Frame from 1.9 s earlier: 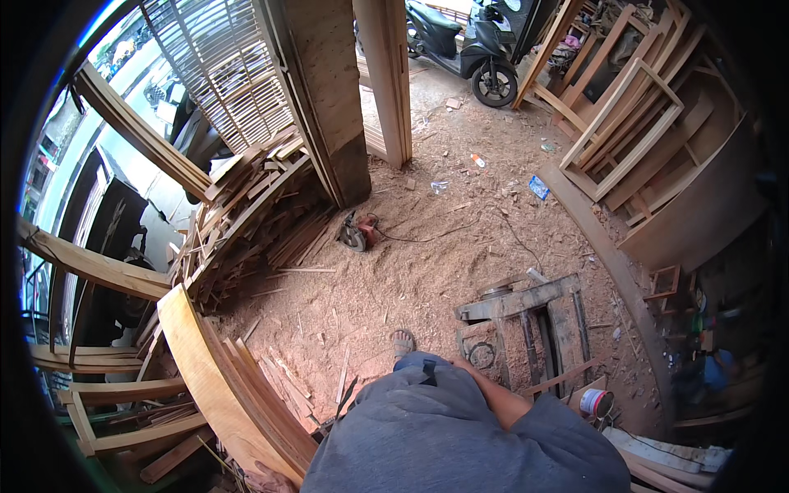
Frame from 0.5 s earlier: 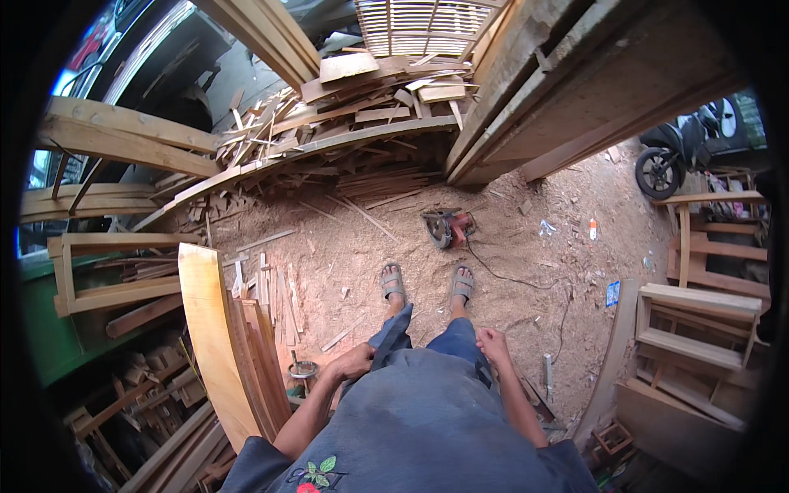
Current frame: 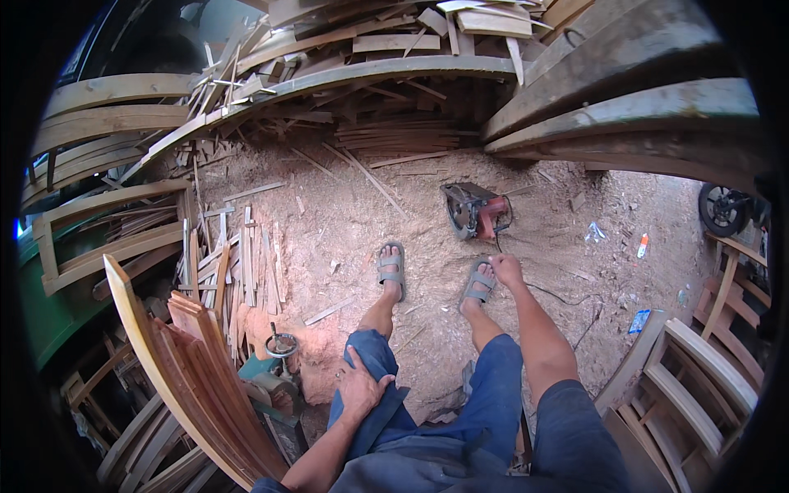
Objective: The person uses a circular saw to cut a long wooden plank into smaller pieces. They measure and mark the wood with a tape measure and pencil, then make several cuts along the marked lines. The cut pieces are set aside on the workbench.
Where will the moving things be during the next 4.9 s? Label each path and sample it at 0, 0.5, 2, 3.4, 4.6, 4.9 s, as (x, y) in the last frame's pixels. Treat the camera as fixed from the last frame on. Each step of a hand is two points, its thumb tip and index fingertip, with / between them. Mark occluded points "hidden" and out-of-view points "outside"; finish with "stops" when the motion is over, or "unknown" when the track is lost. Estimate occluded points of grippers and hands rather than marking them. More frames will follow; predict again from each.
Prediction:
red and grey circular saw: (476, 212) (472, 211) (350, 411) (327, 368) (325, 440) (333, 450)
left hand: (391, 377)/(345, 350) (373, 359)/(325, 336) (338, 401)/(318, 365) (327, 365)/(315, 341) (321, 436)/(299, 399) (329, 442)/(309, 407)
right hand: (490, 259)/(492, 262) (476, 232)/(486, 228) (418, 419)/(421, 420) (409, 363)/(413, 370) (579, 318)/(533, 363) (430, 279)/(441, 326)

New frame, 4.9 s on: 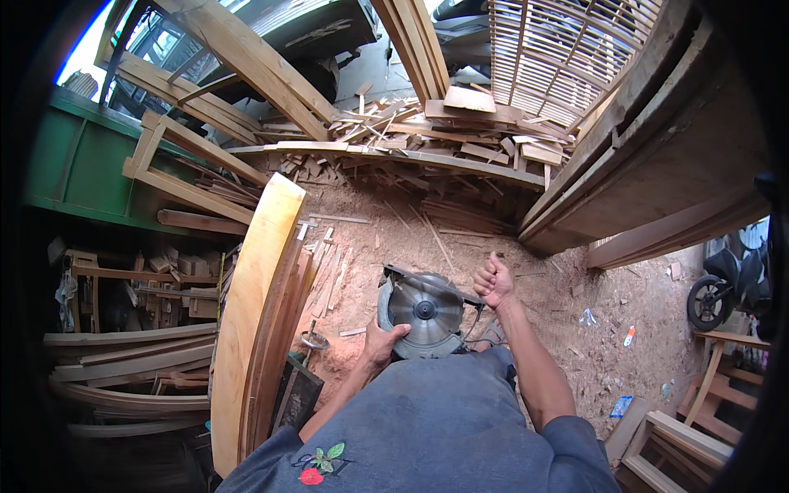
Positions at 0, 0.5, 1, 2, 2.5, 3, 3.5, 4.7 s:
red and grey circular saw: (424, 314) (418, 321) (411, 323) (409, 288) (442, 281) (443, 291) (436, 291) (397, 259)
long wide yellowish wooden plank: (247, 314) (247, 314) (247, 314) (247, 314) (247, 314) (247, 314) (247, 314) (267, 330)
left hand: (410, 327)/(402, 307) (404, 337)/(394, 314) (398, 339)/(389, 317) (393, 303)/(391, 301) (425, 278)/(424, 276) (423, 289)/(423, 284) (423, 298)/(414, 291) (288, 197)/(288, 196)
right hand: (491, 248)/(491, 271) (488, 258)/(490, 279) (493, 265)/(489, 284) (448, 312)/(453, 309) (472, 308)/(478, 302) (486, 303)/(489, 305) (474, 349)/(481, 329) (399, 282)/(395, 253)

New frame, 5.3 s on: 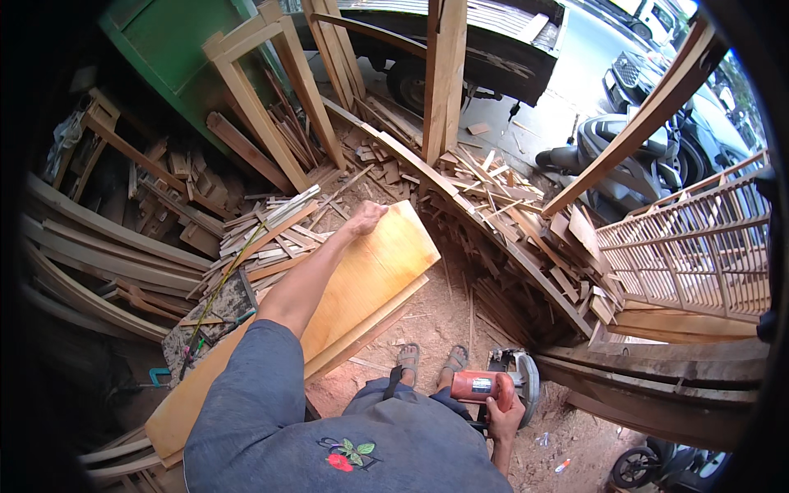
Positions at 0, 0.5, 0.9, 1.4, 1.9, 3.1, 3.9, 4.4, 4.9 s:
red and grey circular saw: (501, 387) (507, 369) (509, 339) (459, 312) (461, 306) (459, 303) (455, 295) (450, 287) (444, 280)
long wide yellowish wooden plank: (318, 314) (358, 287) (381, 287) (368, 293) (399, 293) (409, 280) (405, 279) (399, 283) (385, 289)
left hand: (387, 206)/(377, 219) (401, 199)/(392, 212) (408, 207)/(399, 211) (360, 248)/(346, 252) (352, 247)/(342, 252) (352, 246)/(340, 253) (351, 246)/(339, 255) (349, 247)/(338, 254) (343, 250)/(333, 258)
right hand: (489, 399)/(500, 378) (497, 383)/(503, 377) (497, 364)/(501, 347) (454, 331)/(446, 327) (419, 334)/(430, 340) (422, 330)/(431, 334) (416, 318)/(425, 320) (411, 304)/(419, 315) (402, 293)/(412, 304)

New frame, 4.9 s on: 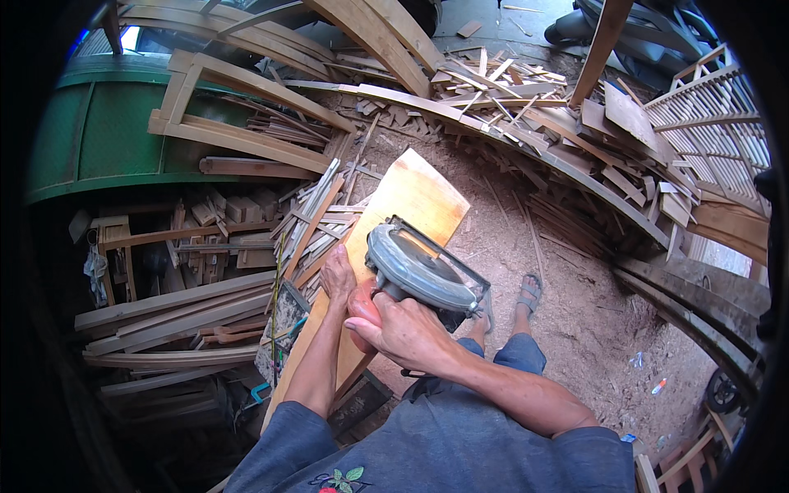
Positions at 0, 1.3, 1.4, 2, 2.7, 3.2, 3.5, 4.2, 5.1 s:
red and grey circular saw: (414, 275) (386, 258) (386, 257) (377, 244) (364, 234) (356, 228) (390, 255) (598, 339) (601, 323)
long wide yellowish wooden plank: (348, 308) (341, 352) (341, 352) (339, 346) (338, 339) (341, 335) (339, 329) (329, 349) (323, 356)
left hand: (341, 246)/(342, 252) (346, 259)/(345, 261) (346, 259)/(345, 261) (344, 264)/(347, 263) (341, 262)/(345, 258) (348, 265)/(348, 255) (347, 256)/(350, 248) (366, 263)/(340, 249) (410, 326)/(373, 306)
right hand: (350, 321)/(387, 312) (318, 289)/(355, 290) (316, 290)/(353, 290) (311, 278)/(345, 276) (297, 260)/(334, 268) (294, 245)/(313, 248) (369, 281)/(388, 276) (623, 318)/(606, 317) (614, 300)/(604, 304)

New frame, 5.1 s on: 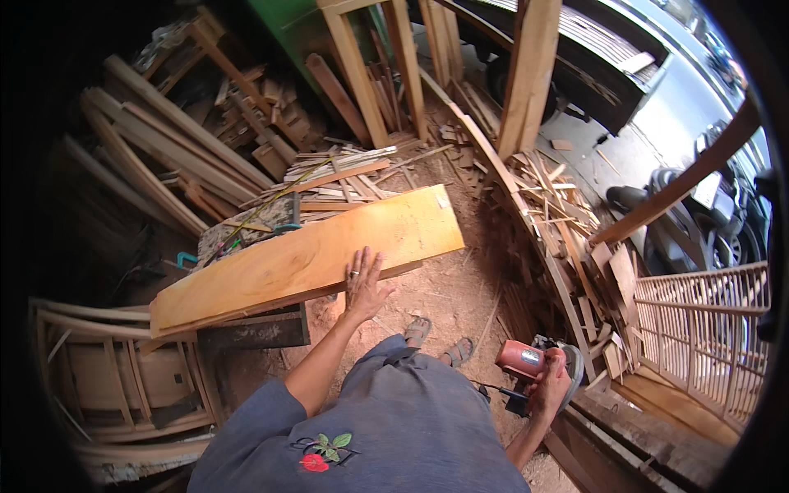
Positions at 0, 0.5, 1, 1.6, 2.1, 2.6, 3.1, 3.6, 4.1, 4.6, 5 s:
red and grey circular saw: (540, 370) (538, 367) (523, 396) (469, 459) (464, 450) (454, 458) (465, 448) (473, 430) (477, 395) stops
long wide yellowish wooden plank: (308, 259) (290, 267) (323, 253) (316, 252) (334, 254) (343, 240) (321, 222) (311, 176) (305, 182) (314, 210) (330, 239)
left hand: (394, 289)/(381, 252) (397, 296)/(381, 258) (382, 294)/(379, 258) (381, 240)/(370, 205) (378, 230)/(371, 204) (399, 205)/(386, 184) (422, 189)/(407, 169) (398, 172)/(392, 161) (402, 179)/(399, 169) (407, 190)/(399, 173) (416, 202)/(408, 181)
right hand: (559, 356)/(548, 358) (558, 352)/(546, 358) (545, 387)/(532, 387) (490, 465)/(476, 457) (481, 466)/(470, 454) (477, 474)/(468, 461) (481, 438)/(477, 438) (475, 409)/(479, 413) (468, 369)/(470, 370) (581, 314)/(589, 310) (576, 319)/(591, 317)

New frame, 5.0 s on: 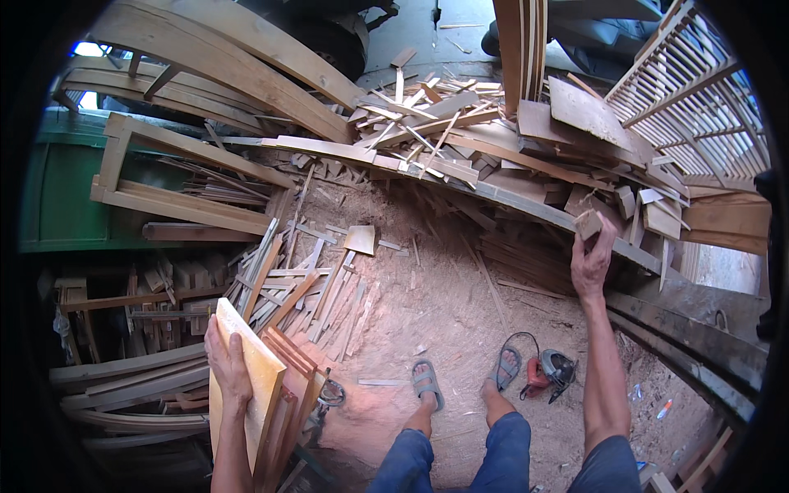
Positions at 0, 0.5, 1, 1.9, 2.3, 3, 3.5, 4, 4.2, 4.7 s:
long wide yellowish wooden plank: (247, 401) (237, 426) (226, 462) (250, 457) (240, 473) (230, 472) (238, 462) (309, 368) (299, 367) (253, 402)
short wooden block: (589, 226) (455, 401) (302, 488) outside outside outside outside outside outside hidden
left hand: (232, 336)/(213, 317) (257, 333)/(219, 316) outside/(317, 470) outside outside (270, 480)/(262, 486) (240, 492)/outside (232, 477)/(224, 479) (226, 468)/(219, 471) (239, 402)/(212, 380)
right hand: (580, 238)/(597, 217) (509, 381)/(498, 342) (330, 454)/(323, 430) (319, 321)/(325, 328) (296, 347)/(297, 343) (288, 361)/(285, 348) (291, 391)/(294, 378) (446, 463)/(445, 468) (483, 470)/(481, 475) (479, 440)/(479, 446)

